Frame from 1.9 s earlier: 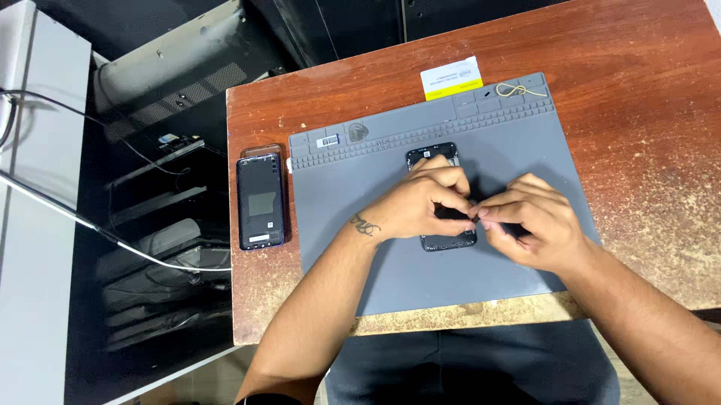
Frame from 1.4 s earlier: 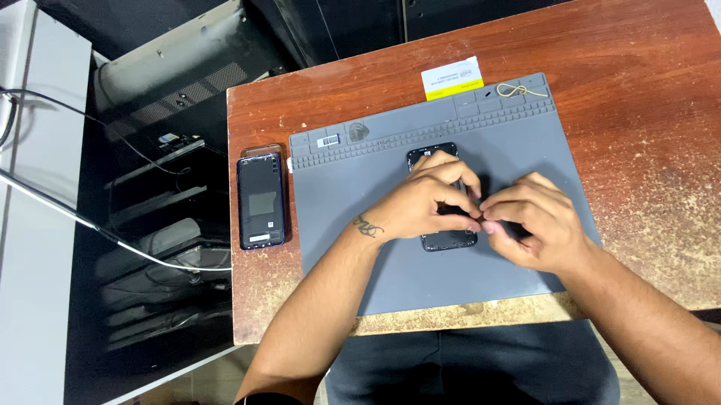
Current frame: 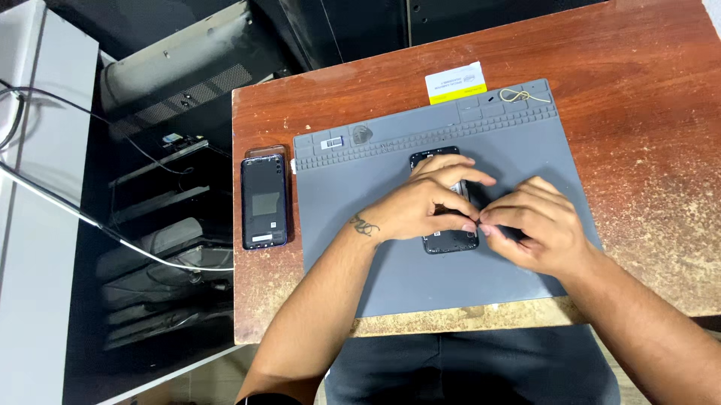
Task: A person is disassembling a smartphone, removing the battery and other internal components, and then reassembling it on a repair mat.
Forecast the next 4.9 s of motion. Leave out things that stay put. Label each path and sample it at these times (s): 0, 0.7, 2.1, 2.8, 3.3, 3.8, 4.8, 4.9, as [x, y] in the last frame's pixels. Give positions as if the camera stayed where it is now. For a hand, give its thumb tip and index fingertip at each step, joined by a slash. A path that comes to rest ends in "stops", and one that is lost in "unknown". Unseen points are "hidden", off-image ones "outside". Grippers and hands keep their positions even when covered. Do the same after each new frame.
small black precision screwdriver: [479, 223] [484, 222] [482, 221] [487, 220] [502, 187] [496, 164] [482, 167] [487, 166]
left hand: [478, 234]/[476, 224] [481, 238]/[482, 221] [484, 235]/[477, 225] [460, 190]/[458, 176] [375, 142]/[386, 184] [328, 160]/[368, 179] [319, 150]/[370, 172] [323, 148]/[371, 171]
right hand: [479, 221]/[480, 220] [482, 221]/[484, 223] [497, 214]/[485, 223] [483, 216]/[486, 215] [509, 190]/[531, 190] [509, 172]/[522, 170] [508, 177]/[490, 187] [505, 179]/[492, 190]

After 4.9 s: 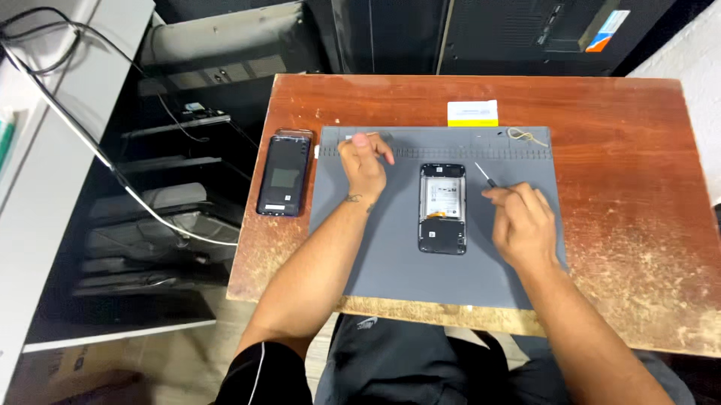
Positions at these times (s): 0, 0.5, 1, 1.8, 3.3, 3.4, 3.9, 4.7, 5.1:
small black precision screwdriver: [490, 181] [504, 180] [494, 180] [520, 191] [550, 189] [550, 189] [546, 188] stops
left hand: [358, 132]/[391, 164] [369, 143]/[391, 170] [304, 168]/[356, 202] [395, 151]/[399, 139] [392, 140]/[396, 147] [394, 140]/[396, 146] [393, 134]/[391, 149] [416, 155]/[414, 161] [421, 149]/[418, 150]
right hand: [502, 195]/[490, 203] [504, 199]/[491, 197] [487, 196]/[482, 193] [519, 197]/[514, 197] [542, 189]/[547, 189] [542, 188]/[546, 190] [538, 191]/[541, 190] stops

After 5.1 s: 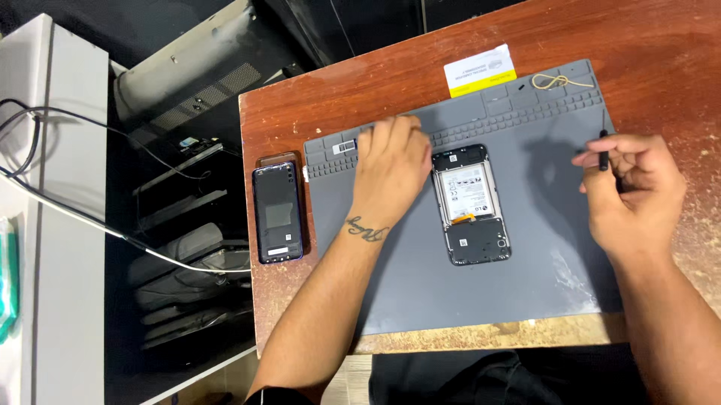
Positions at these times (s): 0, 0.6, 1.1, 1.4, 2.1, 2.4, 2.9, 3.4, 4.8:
small black precision screwdriver: [603, 147] [600, 143] [596, 144] [595, 144] [599, 145] [546, 194] [490, 250] [489, 252] [477, 259]
left hand: [423, 144]/[419, 147] [472, 252]/[467, 250] [466, 258]/[467, 258] [468, 263]/[469, 259] [473, 262]/[468, 264] [469, 261]/[468, 261] [468, 265]/[465, 255] [467, 267]/[464, 257] [477, 270]/[465, 260]
right hand: [595, 160]/[597, 148] [589, 151]/[591, 144] [586, 151]/[589, 145] [584, 151]/[587, 144] [586, 149]/[595, 141] [532, 196]/[539, 184] [484, 256]/[493, 244] [482, 258]/[490, 247] [473, 269]/[485, 255]

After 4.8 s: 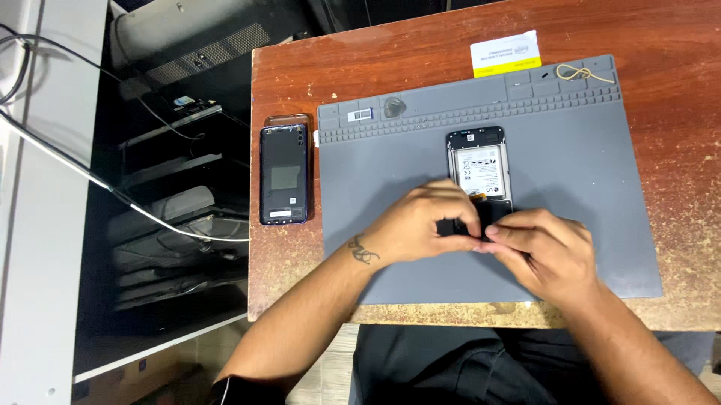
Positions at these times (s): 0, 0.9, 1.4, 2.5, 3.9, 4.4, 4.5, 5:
left hand: [485, 246]/[474, 236] [484, 246]/[479, 234] [484, 245]/[473, 235] [486, 255]/[489, 218] [481, 249]/[483, 231] stops
right hand: [480, 246]/[493, 233] [493, 235]/[490, 235] [488, 246]/[491, 234] [494, 239]/[490, 235] [491, 256]/[482, 241] [493, 256]/[483, 244] [495, 256]/[483, 244] [491, 242]/[488, 239]

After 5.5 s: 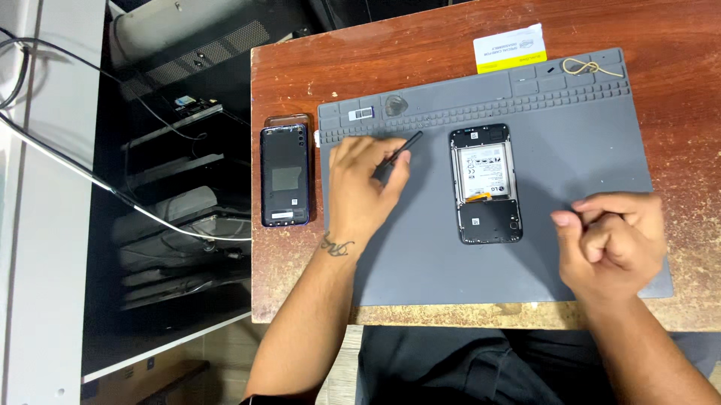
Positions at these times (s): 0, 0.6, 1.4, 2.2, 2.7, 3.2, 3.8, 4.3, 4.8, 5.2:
small black precision screwdriver: [399, 153] [357, 117] [376, 117] [396, 127] [399, 128] [454, 172] [528, 231] [528, 231] [525, 231] [522, 231]
left hand: [405, 156]/[406, 148] [364, 127]/[361, 119] [380, 128]/[378, 120] [399, 141]/[398, 130] [401, 142]/[399, 131] [449, 177]/[451, 174] [521, 236]/[530, 229] [519, 236]/[529, 229] [519, 237]/[526, 230] [513, 236]/[525, 230]
right hand: [565, 206]/[595, 263] [438, 109]/[441, 104] [492, 181]/[499, 187] [518, 243]/[519, 234] [512, 245]/[513, 238] [523, 248]/[531, 228] [536, 235]/[540, 228] [535, 234]/[538, 228] [532, 234]/[534, 228] [529, 235]/[530, 233]

